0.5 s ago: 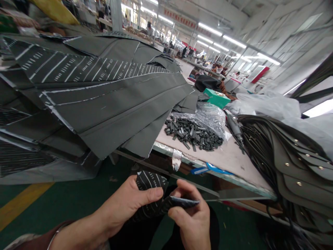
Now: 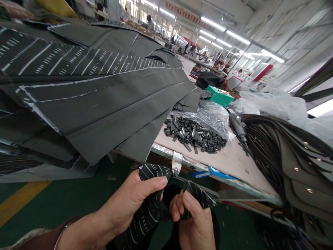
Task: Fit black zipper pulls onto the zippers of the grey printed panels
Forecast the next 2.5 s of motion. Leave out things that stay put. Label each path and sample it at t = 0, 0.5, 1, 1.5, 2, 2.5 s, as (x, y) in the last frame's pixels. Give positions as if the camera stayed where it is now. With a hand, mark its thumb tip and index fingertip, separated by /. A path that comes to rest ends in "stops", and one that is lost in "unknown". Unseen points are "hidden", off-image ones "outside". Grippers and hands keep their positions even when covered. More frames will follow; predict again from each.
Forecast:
grey printed zipper panel: (159, 194) (160, 186) (161, 185) (161, 185) (164, 183) (165, 184)
left hand: (171, 179)/(161, 195) (172, 177)/(162, 190) (176, 177)/(178, 197) (177, 176)/(179, 195) (176, 175)/(175, 189) (156, 200)/(151, 210)
right hand: (185, 193)/(181, 211) (181, 183)/(181, 203) (181, 180)/(179, 201) (181, 179)/(178, 203) (180, 177)/(177, 195) (176, 195)/(173, 189)

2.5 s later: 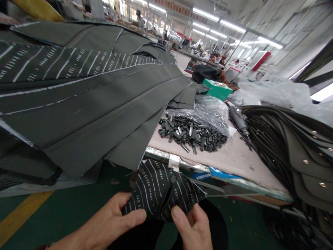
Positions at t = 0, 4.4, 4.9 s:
black zipper pull: hidden (185, 150) (175, 184)
right hand: (174, 203)/(172, 195) (189, 157)/(188, 155) (179, 194)/(179, 195)

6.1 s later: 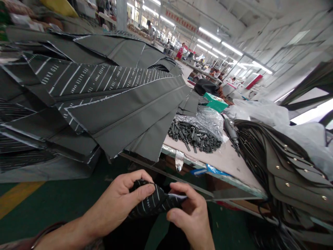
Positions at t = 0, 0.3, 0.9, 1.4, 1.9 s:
grey printed zipper panel: (152, 200) (159, 203) (165, 193) (165, 187) (167, 183)
left hand: (157, 186)/(151, 195) (171, 203)/(165, 199) (174, 192)/(169, 194) (176, 173)/(170, 191) (178, 171)/(170, 188)
right hand: (170, 205)/(172, 189) (171, 200)/(170, 198) (172, 198)/(183, 182) (187, 184)/(181, 198) (183, 177)/(178, 195)

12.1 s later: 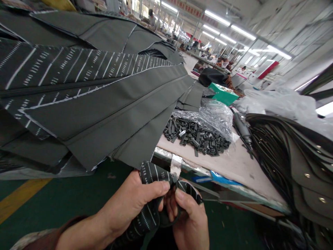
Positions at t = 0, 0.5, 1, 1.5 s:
grey printed zipper panel: (157, 194) (158, 194) (162, 190) (166, 198)
left hand: (172, 184)/(162, 204) (174, 182)/(163, 203) (175, 177)/(167, 194) (153, 210)/(151, 230)
right hand: (177, 191)/(176, 205) (176, 189)/(176, 203) (177, 183)/(173, 185) (180, 191)/(176, 188)

